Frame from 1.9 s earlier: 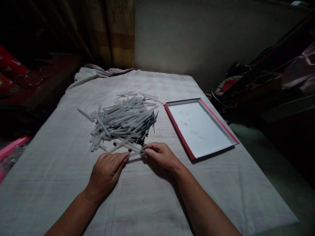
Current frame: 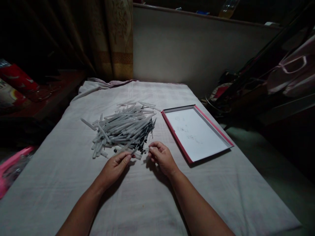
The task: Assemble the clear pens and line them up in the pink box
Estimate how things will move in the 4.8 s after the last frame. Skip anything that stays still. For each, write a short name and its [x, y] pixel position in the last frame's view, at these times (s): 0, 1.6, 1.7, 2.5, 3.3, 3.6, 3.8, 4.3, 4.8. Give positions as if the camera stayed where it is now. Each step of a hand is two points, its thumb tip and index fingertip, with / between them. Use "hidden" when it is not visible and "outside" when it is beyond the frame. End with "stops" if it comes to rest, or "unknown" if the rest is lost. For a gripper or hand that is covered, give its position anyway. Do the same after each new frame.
clear pen with black end: [140, 149] [164, 133] [179, 122] [170, 120] [170, 122] stops
clear pen, second: hidden hidden hidden hidden hidden hidden hidden [144, 123] [131, 142]
left hand: [133, 157]/[134, 159] [132, 156]/[134, 154] [131, 155]/[134, 154] [121, 150]/[123, 149] [120, 150]/[123, 149] [118, 149]/[121, 148] [118, 149]/[121, 148] [118, 150]/[121, 148] [128, 155]/[127, 149]
right hand: [147, 148]/[149, 148] [170, 118]/[168, 124] [178, 108]/[177, 113] [169, 118]/[168, 118] [166, 116]/[163, 114] [146, 128]/[141, 126] [144, 127]/[141, 126] [144, 124]/[142, 123] [125, 149]/[127, 149]

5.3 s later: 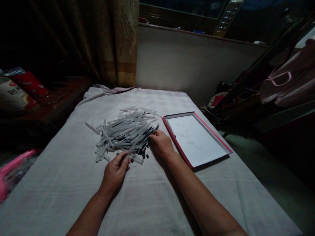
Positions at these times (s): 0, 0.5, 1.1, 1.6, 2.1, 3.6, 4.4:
clear pen, second: [132, 148] [133, 150] [134, 150] [133, 151] [132, 154] [136, 160] [137, 162]
thin black ink refill: [151, 136] [159, 133] [156, 136] [141, 143] hidden hidden hidden
left hand: [130, 158]/[129, 154] [130, 158]/[130, 154] [130, 158]/[130, 154] [129, 160]/[130, 154] [127, 160]/[129, 156] [128, 166]/[130, 162] [128, 168]/[131, 163]
right hand: [152, 139]/[149, 139] [167, 127]/[165, 125] [169, 126]/[168, 126] [142, 146]/[138, 140] [149, 156]/[147, 153] [150, 157]/[146, 154] [149, 157]/[147, 161]

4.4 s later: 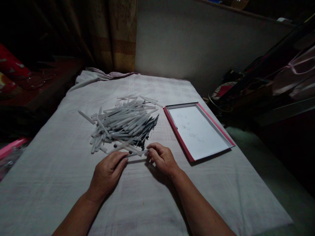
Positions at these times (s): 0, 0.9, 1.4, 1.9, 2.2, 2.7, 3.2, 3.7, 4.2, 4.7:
clear pen, second: [136, 154] [136, 154] [135, 154] [135, 155] [135, 154] [137, 147] [137, 147] [136, 149] [136, 152] [138, 152]
clear pen cap: hidden hidden hidden hidden [101, 150] [100, 149] [96, 146] [115, 152] [117, 154] [120, 154]
left hand: [126, 160]/[129, 155] [125, 159]/[128, 155] [125, 159]/[128, 155] [124, 159]/[128, 154] [124, 158]/[127, 154] [98, 143]/[96, 140] [95, 145]/[93, 145] [117, 155]/[116, 152] [119, 157]/[117, 154] [121, 157]/[121, 153]
right hand: [149, 150]/[146, 153] [148, 153]/[147, 151] [149, 151]/[149, 158] [148, 152]/[147, 156] [148, 151]/[146, 155] [151, 146]/[151, 150] [152, 146]/[152, 147] stops

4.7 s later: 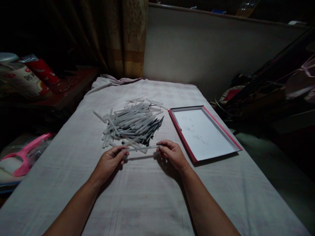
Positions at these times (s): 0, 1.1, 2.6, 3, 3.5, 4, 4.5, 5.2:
clear pen, second: [143, 147] [148, 152] [179, 121] stops
thin black ink refill: hidden hidden hidden hidden hidden hidden [150, 125] [159, 135]
clear pen cap: [127, 149] [139, 152] hidden hidden hidden hidden hidden hidden
left hand: [128, 151]/[128, 149] [141, 152]/[140, 153] [134, 147]/[136, 147] [134, 148]/[136, 147] [134, 148]/[135, 147] [133, 148]/[136, 148] [134, 148]/[136, 148] [135, 137]/[135, 136]
right hand: [158, 148]/[157, 145] [156, 154]/[156, 159] [180, 121]/[178, 120] [183, 127]/[182, 124] [159, 126]/[156, 124] [145, 128]/[143, 128] [150, 124]/[146, 125] [168, 127]/[168, 125]

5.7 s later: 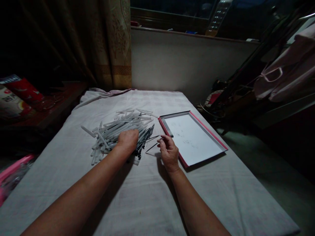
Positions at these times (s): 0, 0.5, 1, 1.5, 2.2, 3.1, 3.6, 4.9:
clear pen barrel: hidden [132, 128] [126, 153] [131, 158] [140, 150] [124, 153] [125, 159] [132, 163]
thin black ink refill: [152, 147] [153, 147] [151, 147] [152, 147] [145, 150] hidden hidden hidden
left hand: [135, 138]/[136, 137] [133, 138]/[139, 135] [122, 157]/[129, 152] [130, 161]/[130, 158] [134, 158]/[139, 150] [118, 160]/[123, 152] [120, 165]/[124, 158] [127, 170]/[132, 163]
right hand: [160, 140]/[160, 137] [160, 141]/[161, 136] [164, 140]/[165, 136] [166, 138]/[168, 135] [149, 148]/[146, 146] [147, 154]/[143, 151] [140, 155]/[140, 153] [138, 165]/[136, 163]

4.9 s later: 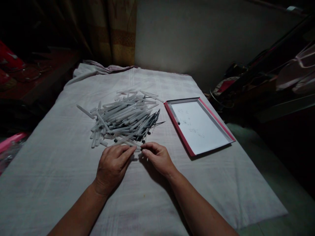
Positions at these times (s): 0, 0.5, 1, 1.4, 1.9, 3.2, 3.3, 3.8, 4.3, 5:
clear pen barrel: [136, 149] [137, 150] [138, 151] [137, 150] [137, 150] [130, 146] [131, 146] [133, 149] [135, 149] [138, 151]
left hand: [131, 155]/[135, 148] [132, 155]/[136, 149] [133, 156]/[137, 149] [133, 156]/[136, 150] [133, 156]/[137, 149] [127, 152]/[129, 145] [128, 153]/[131, 146] [130, 154]/[133, 147] [130, 155]/[135, 148] [132, 156]/[137, 149]

